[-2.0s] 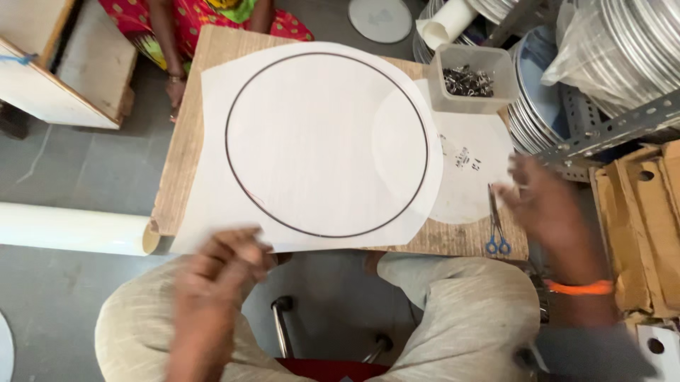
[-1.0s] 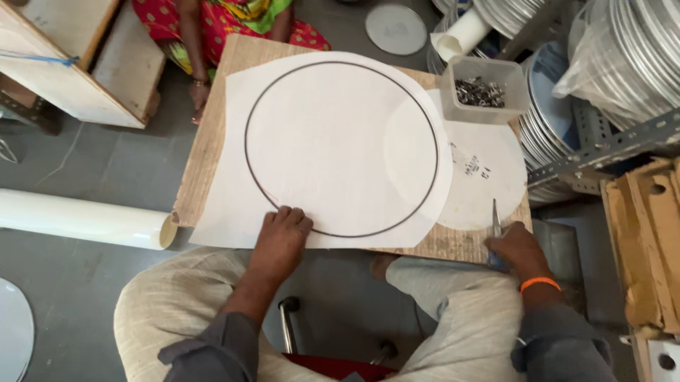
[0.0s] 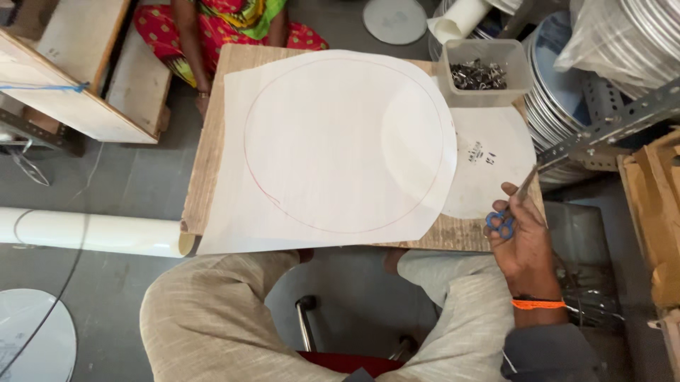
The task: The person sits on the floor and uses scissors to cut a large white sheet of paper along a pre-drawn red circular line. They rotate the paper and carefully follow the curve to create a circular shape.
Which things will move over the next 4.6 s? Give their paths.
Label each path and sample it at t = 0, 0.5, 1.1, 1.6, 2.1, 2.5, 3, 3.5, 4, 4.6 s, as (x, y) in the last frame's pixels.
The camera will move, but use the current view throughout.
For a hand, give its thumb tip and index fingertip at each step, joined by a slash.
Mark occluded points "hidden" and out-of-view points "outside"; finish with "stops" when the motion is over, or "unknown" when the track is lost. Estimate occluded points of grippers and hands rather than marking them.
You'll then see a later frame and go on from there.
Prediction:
large white sheet with red circle: (338, 149) (338, 149) (338, 149) (338, 149) (338, 149) (354, 151) (359, 164) (352, 166) (359, 170) (359, 175)
blue-handled scissors: (513, 204) (498, 212) (483, 229) (484, 232) (492, 252) (431, 304) (428, 315) (402, 300) (414, 287) (422, 282)
thin black wire ring: (27, 271) (79, 336) (157, 281) hidden hidden hidden hidden hidden hidden hidden
left hand: (101, 171)/(101, 163) (86, 328)/(84, 325) (220, 272)/(212, 265) (216, 269)/(214, 260) (212, 258)/(210, 247) (315, 247)/(314, 251) (340, 262)/(340, 262) (381, 258)/(377, 263) (391, 270)/(387, 284) (394, 273)/(386, 280)
right hand: (515, 197)/(503, 189) (495, 214)/(488, 201) (485, 238)/(481, 220) (472, 245)/(473, 225) (463, 271)/(469, 257) (412, 330)/(413, 305) (414, 320)/(414, 307) (386, 319)/(389, 303) (393, 304)/(394, 295) (399, 294)/(402, 289)

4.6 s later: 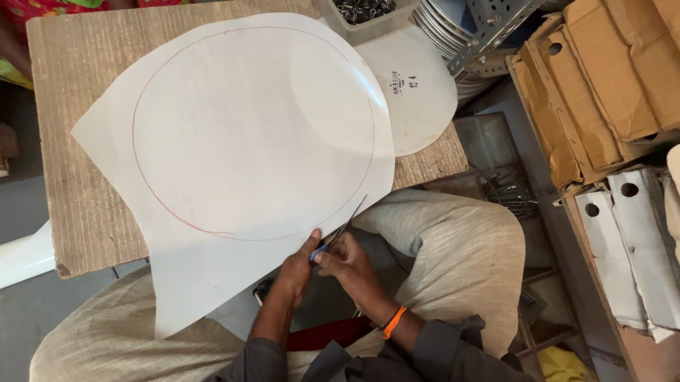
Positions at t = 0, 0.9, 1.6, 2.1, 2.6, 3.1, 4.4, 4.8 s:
blue-handled scissors: (338, 232) (335, 232) (335, 236) (339, 230) (340, 228) (344, 228) (345, 233) (352, 223)
left hand: (314, 232)/(315, 238) (311, 234)/(321, 247) (313, 235)/(324, 249) (314, 234)/(319, 249) (313, 233)/(321, 244) (313, 233)/(317, 231) (311, 232)/(311, 232) (307, 232)/(309, 231)
right hand: (318, 252)/(324, 245) (315, 253)/(320, 241) (316, 260)/(323, 252) (318, 251)/(327, 244) (319, 250)/(326, 241) (323, 251)/(329, 241) (330, 256)/(334, 242) (334, 247)/(339, 235)

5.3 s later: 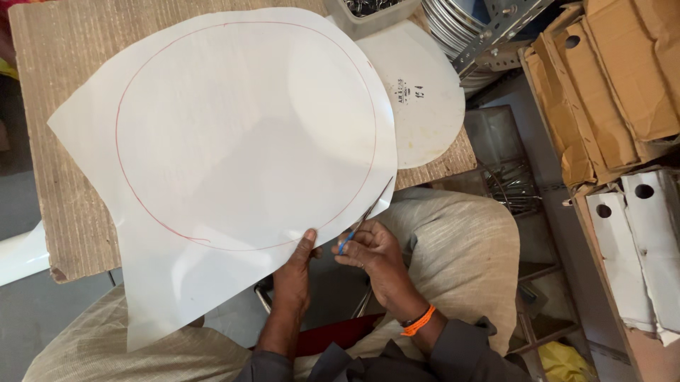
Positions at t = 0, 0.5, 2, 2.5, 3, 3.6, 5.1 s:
blue-handled scissors: (363, 219) (364, 215) (416, 144) (368, 251) (374, 237) (367, 245) (383, 212)
white disc with black markings: (396, 92) (396, 92) (372, 78) (373, 72) stops
left hand: (311, 231)/(311, 231) (306, 231)/(306, 228) (299, 219)/(307, 214) (322, 222)/(327, 226) (321, 225)/(324, 229) (320, 225)/(320, 222) (321, 234)/(315, 229)
right hand: (346, 242)/(348, 230) (350, 239)/(353, 226) (405, 151)/(411, 132) (354, 284)/(360, 263) (365, 265)/(361, 251) (357, 269)/(355, 255) (370, 238)/(375, 216)

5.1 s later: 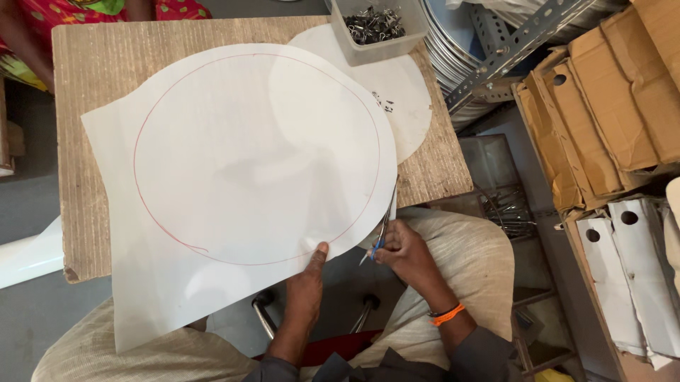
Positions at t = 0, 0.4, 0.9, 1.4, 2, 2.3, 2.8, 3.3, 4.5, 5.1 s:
large white sheet with red circle: (249, 166) (248, 167) (249, 166) (246, 163) (240, 168) (240, 170) (252, 169) (245, 151) (226, 150) (201, 165)
blue-handled scissors: (385, 226) (388, 220) (391, 213) (388, 210) (385, 204) (386, 201) (395, 209) (430, 174) (376, 196) (381, 189)
left hand: (324, 245)/(318, 241) (323, 247)/(317, 242) (320, 249)/(315, 244) (335, 245)/(335, 245) (328, 249)/(323, 249) (326, 251)/(321, 251) (330, 255)/(324, 256) (271, 248)/(263, 246) (126, 261)/(169, 222) (227, 264)/(227, 259)
right hand: (371, 251)/(377, 230) (377, 247)/(381, 229) (380, 242)/(382, 224) (377, 243)/(381, 224) (375, 237)/(381, 223) (379, 234)/(383, 218) (388, 226)/(390, 210) (411, 196)/(417, 185) (351, 205)/(355, 196) (363, 208)/(374, 188)

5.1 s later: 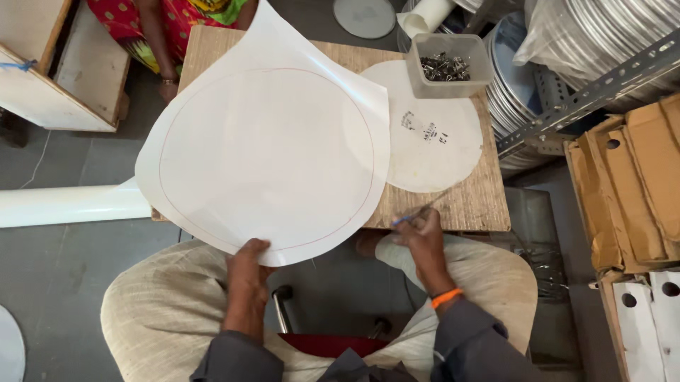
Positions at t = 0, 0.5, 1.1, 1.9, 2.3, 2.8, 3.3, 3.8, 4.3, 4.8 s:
blue-handled scissors: (420, 211) (391, 193) (371, 249) (382, 232) (380, 231) (377, 226) (383, 224) (384, 218) (377, 232) (382, 223)
left hand: (265, 243)/(264, 240) (309, 231)/(298, 228) (340, 235)/(339, 238) (335, 249)/(331, 249) (336, 244)/(336, 248) (348, 243)/(344, 247) (347, 246)/(343, 247) (345, 250)/(341, 251) (344, 239)/(344, 242) (352, 242)/(351, 247)
right hand: (399, 224)/(412, 210) (366, 205)/(379, 192) (360, 271)/(361, 256) (369, 252)/(370, 240) (366, 254)/(369, 242) (363, 250)/(368, 239) (373, 245)/(375, 232) (374, 240)/(375, 227) (367, 258)/(366, 244) (369, 242)/(370, 236)

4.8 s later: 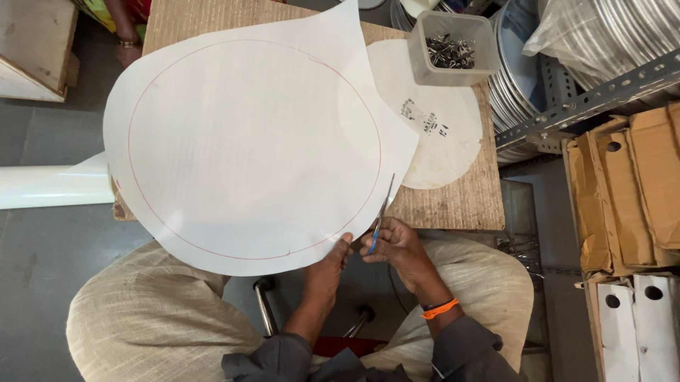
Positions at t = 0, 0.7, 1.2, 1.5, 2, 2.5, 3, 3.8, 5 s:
blue-handled scissors: (381, 216) (389, 212) (393, 209) (393, 209) (391, 209) (388, 213) (390, 209) (397, 202) (390, 209)
right hand: (368, 237)/(368, 229) (375, 235)/(374, 224) (381, 232)/(379, 221) (382, 232)/(381, 220) (382, 231)/(380, 221) (379, 236)/(377, 224) (380, 231)/(377, 218) (388, 224)/(385, 213) (384, 229)/(378, 219)

